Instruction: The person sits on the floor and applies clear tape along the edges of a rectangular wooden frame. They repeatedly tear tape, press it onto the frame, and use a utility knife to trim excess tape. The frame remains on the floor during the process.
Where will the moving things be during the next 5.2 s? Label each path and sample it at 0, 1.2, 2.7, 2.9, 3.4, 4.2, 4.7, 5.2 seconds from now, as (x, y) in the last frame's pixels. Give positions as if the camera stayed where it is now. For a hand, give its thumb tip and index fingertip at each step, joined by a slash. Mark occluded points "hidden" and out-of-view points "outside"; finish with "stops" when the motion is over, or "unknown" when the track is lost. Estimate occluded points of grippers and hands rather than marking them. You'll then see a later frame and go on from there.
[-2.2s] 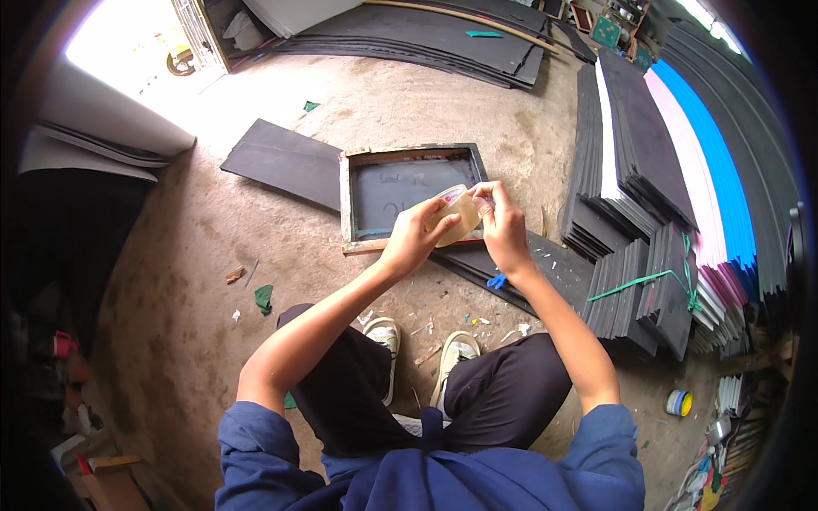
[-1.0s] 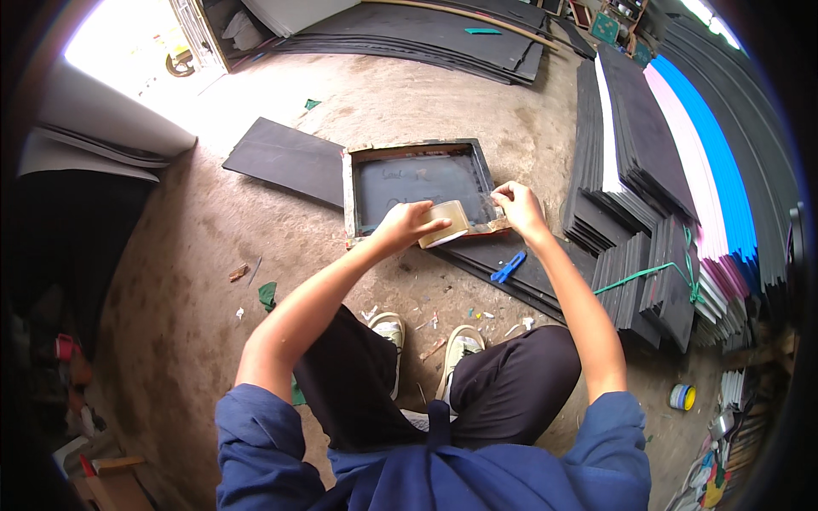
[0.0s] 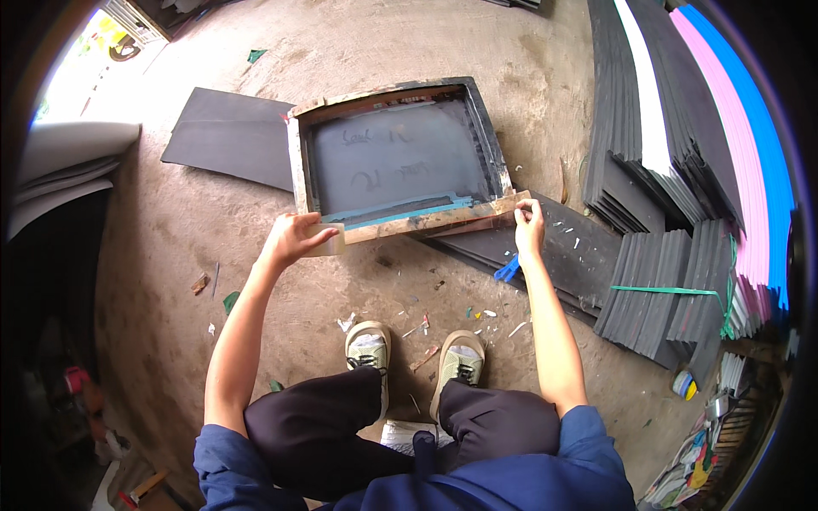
roll of clear tape: (325, 240) (293, 240) (308, 244) (310, 245) (302, 250) (313, 248) (319, 248) (325, 246)
blue utility knife: (509, 270) (509, 270) (509, 270) (509, 270) (509, 270) (509, 270) (510, 266) (431, 242)
left hand: (337, 231)/(312, 232) (305, 226)/(287, 233) (330, 236)/(303, 240) (332, 238)/(308, 243) (309, 225)/(294, 238) (336, 236)/(320, 245) (341, 233)/(326, 242) (347, 234)/(334, 244)
right hand: (514, 209)/(518, 205) (500, 211)/(528, 210) (505, 202)/(527, 193) (505, 202)/(526, 193) (501, 203)/(522, 194) (507, 191)/(527, 187) (512, 240)/(534, 235) (430, 220)/(437, 218)

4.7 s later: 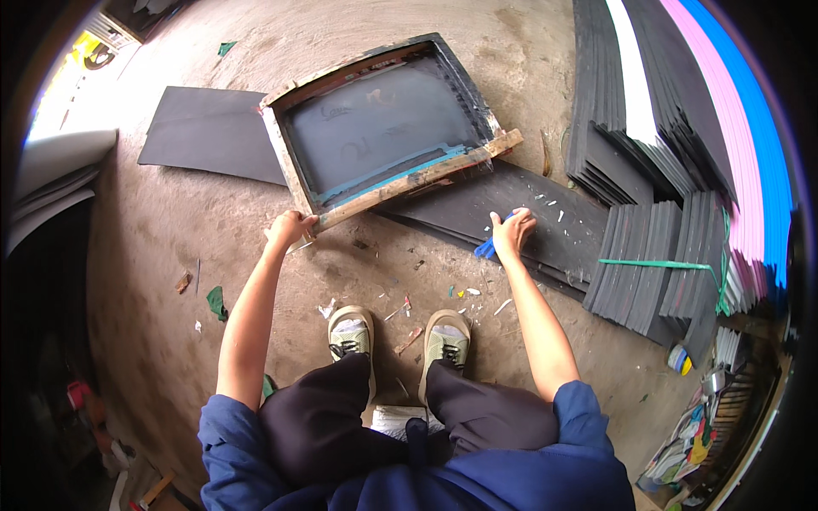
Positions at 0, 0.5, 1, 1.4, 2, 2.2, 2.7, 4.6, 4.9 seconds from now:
roll of clear tape: (298, 235) (304, 233) (314, 233) (321, 229) (306, 228) (297, 237) (373, 187) (500, 204) (500, 204)
blue utility knife: (492, 243) (389, 224) (323, 256) (331, 252) (322, 201) (324, 203) (443, 201) (515, 248) (515, 248)
left hand: (318, 218)/(305, 228) (324, 218)/(312, 230) (329, 216)/(320, 229) (334, 214)/(325, 219) (318, 227)/(303, 226) (310, 239)/(294, 233) (377, 215)/(371, 190) (360, 234)/(350, 213) (368, 231)/(357, 209)
right hand: (495, 215)/(518, 210) (406, 198)/(414, 196) (334, 231)/(344, 223) (341, 228)/(350, 228) (344, 209)/(361, 197) (342, 212)/(359, 200) (440, 175)/(446, 177) (468, 203)/(475, 200) (464, 196)/(471, 197)

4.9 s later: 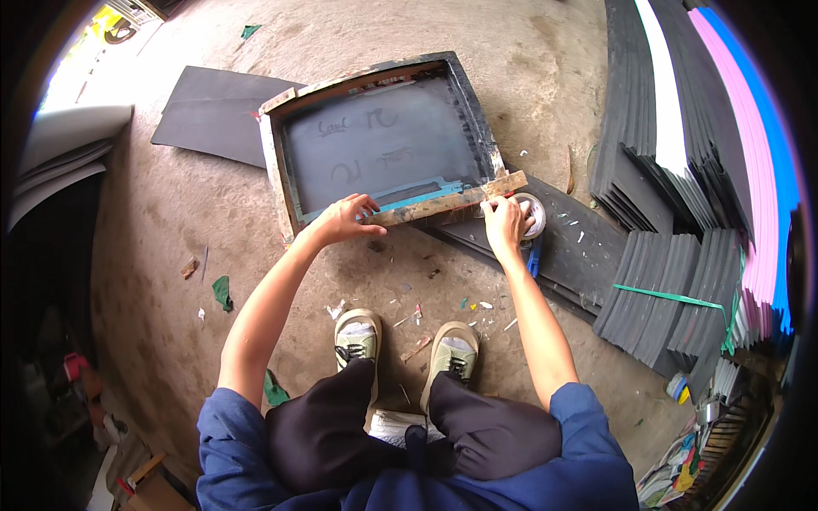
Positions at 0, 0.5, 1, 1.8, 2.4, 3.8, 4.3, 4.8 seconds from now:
strip of clear tape: (431, 221) (472, 205) (482, 199) (389, 207) (359, 211) (409, 162) (387, 184) (382, 204)
left hand: (384, 234)/(374, 209) (461, 190)/(458, 179) (477, 184)/(469, 179) (357, 225)/(349, 216) (320, 219)/(312, 208) (233, 200)/(231, 197) (273, 213)/(269, 211) (296, 222)/(293, 218)
right hand: (485, 206)/(492, 206) (492, 210)/(502, 211) (516, 187)/(531, 179) (440, 186)/(451, 185) (452, 191)/(471, 182) (597, 136)/(597, 133) (518, 145)/(523, 145) (483, 181)/(487, 178)

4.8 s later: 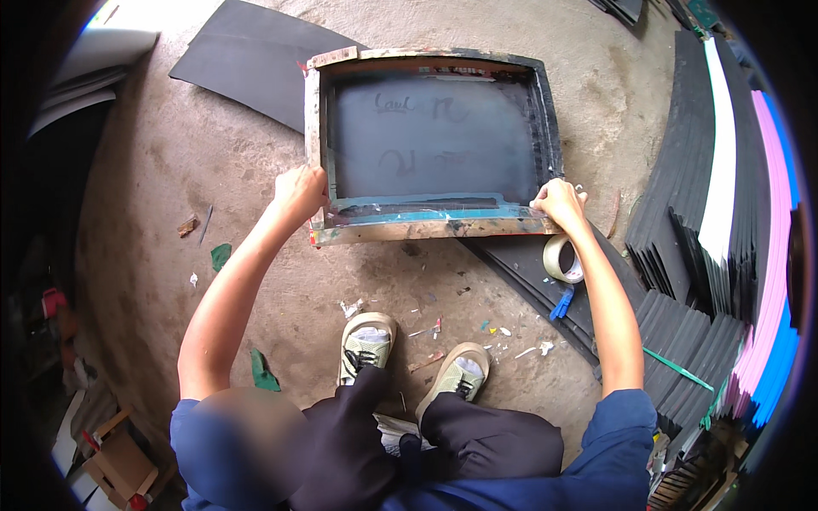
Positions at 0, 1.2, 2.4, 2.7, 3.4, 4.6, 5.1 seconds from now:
strip of clear tape: (428, 208) (436, 213) (434, 218) (431, 218) (437, 220) stops
left hand: (323, 204)/(320, 198) (333, 222)/(334, 211) (350, 236)/(356, 220) (348, 233)/(355, 223) (335, 248)/(359, 200) (320, 240)/(334, 228) (307, 260)/(330, 231)
right hand: (535, 207)/(539, 204) (537, 217)/(542, 204) (438, 224)/(434, 212) (442, 224)/(436, 217) (519, 239)/(513, 203) (540, 236)/(531, 222) (371, 246)/(367, 208)

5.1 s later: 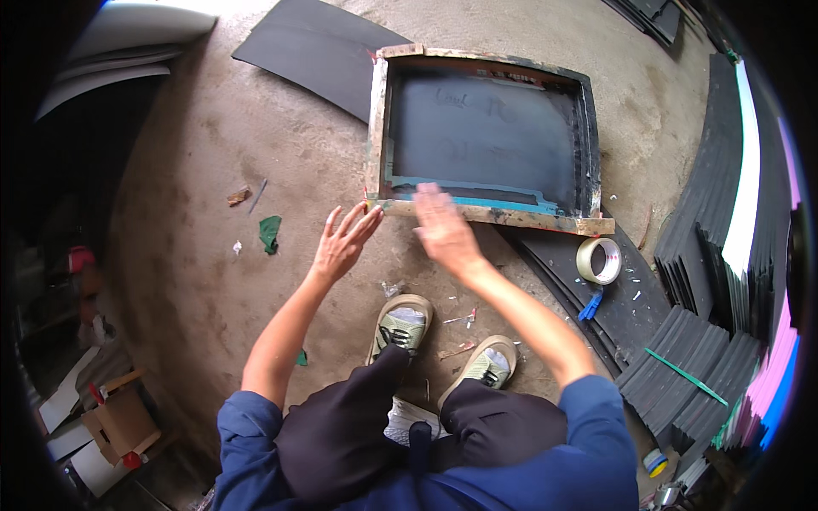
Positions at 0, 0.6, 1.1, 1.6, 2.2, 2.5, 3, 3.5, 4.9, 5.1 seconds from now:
wooden screen-printing frame: (483, 139) (483, 139) (483, 139) (483, 139) (483, 139) (483, 139) (483, 139) (483, 139) (452, 42) (465, 54)
left hand: (354, 240)/(380, 214) (375, 231)/(375, 204) (407, 221)/(411, 197) (418, 226)/(413, 197) (400, 224)/(398, 201) (440, 224)/(438, 199) (567, 223)/(559, 216) (528, 234)/(537, 209) (454, 136)/(361, 126) (405, 127)/(347, 89)
right hand: (417, 231)/(418, 195) (524, 231)/(552, 205) (518, 244)/(561, 209) (463, 235)/(479, 199) (439, 223)/(438, 202) (571, 226)/(572, 207) (594, 205)/(602, 189) (580, 203)/(592, 194) (537, 175)/(605, 129) (499, 203)/(501, 183)

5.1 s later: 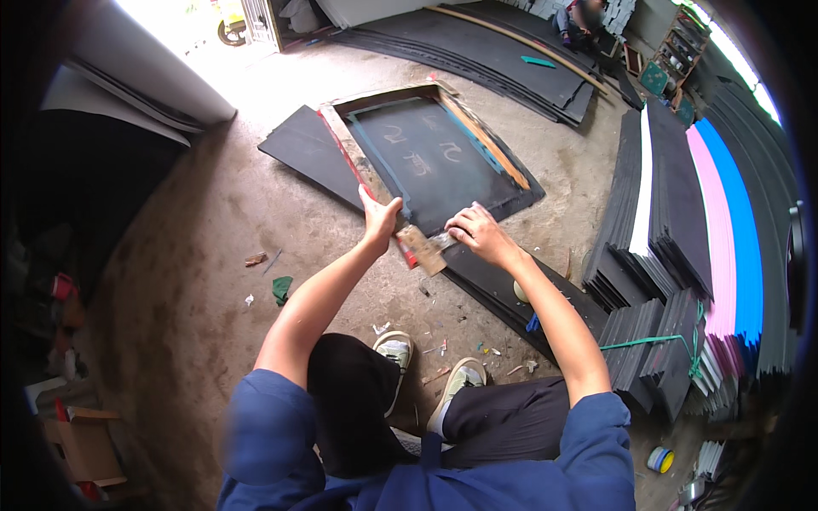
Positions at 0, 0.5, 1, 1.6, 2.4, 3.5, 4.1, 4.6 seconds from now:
wooden screen-printing frame: (428, 164) (437, 226) (439, 223) stops
blue utility knife: (533, 323) (533, 323) (533, 323) (533, 323) (529, 321) (469, 285) stops
left hand: (400, 201)/(366, 180) (397, 250)/(383, 225) (394, 255)/(376, 232) (424, 282)/(420, 277) (437, 278)/(430, 271) (441, 283)/(440, 278) (435, 290)/(431, 283) (433, 293)/(431, 285)
right hand: (451, 233)/(451, 227) (438, 274)/(436, 274) (430, 281)/(430, 280) (445, 264)/(444, 265) (527, 311)/(542, 306) (463, 281)/(459, 274) (466, 275)/(461, 279) (465, 275)/(458, 281)

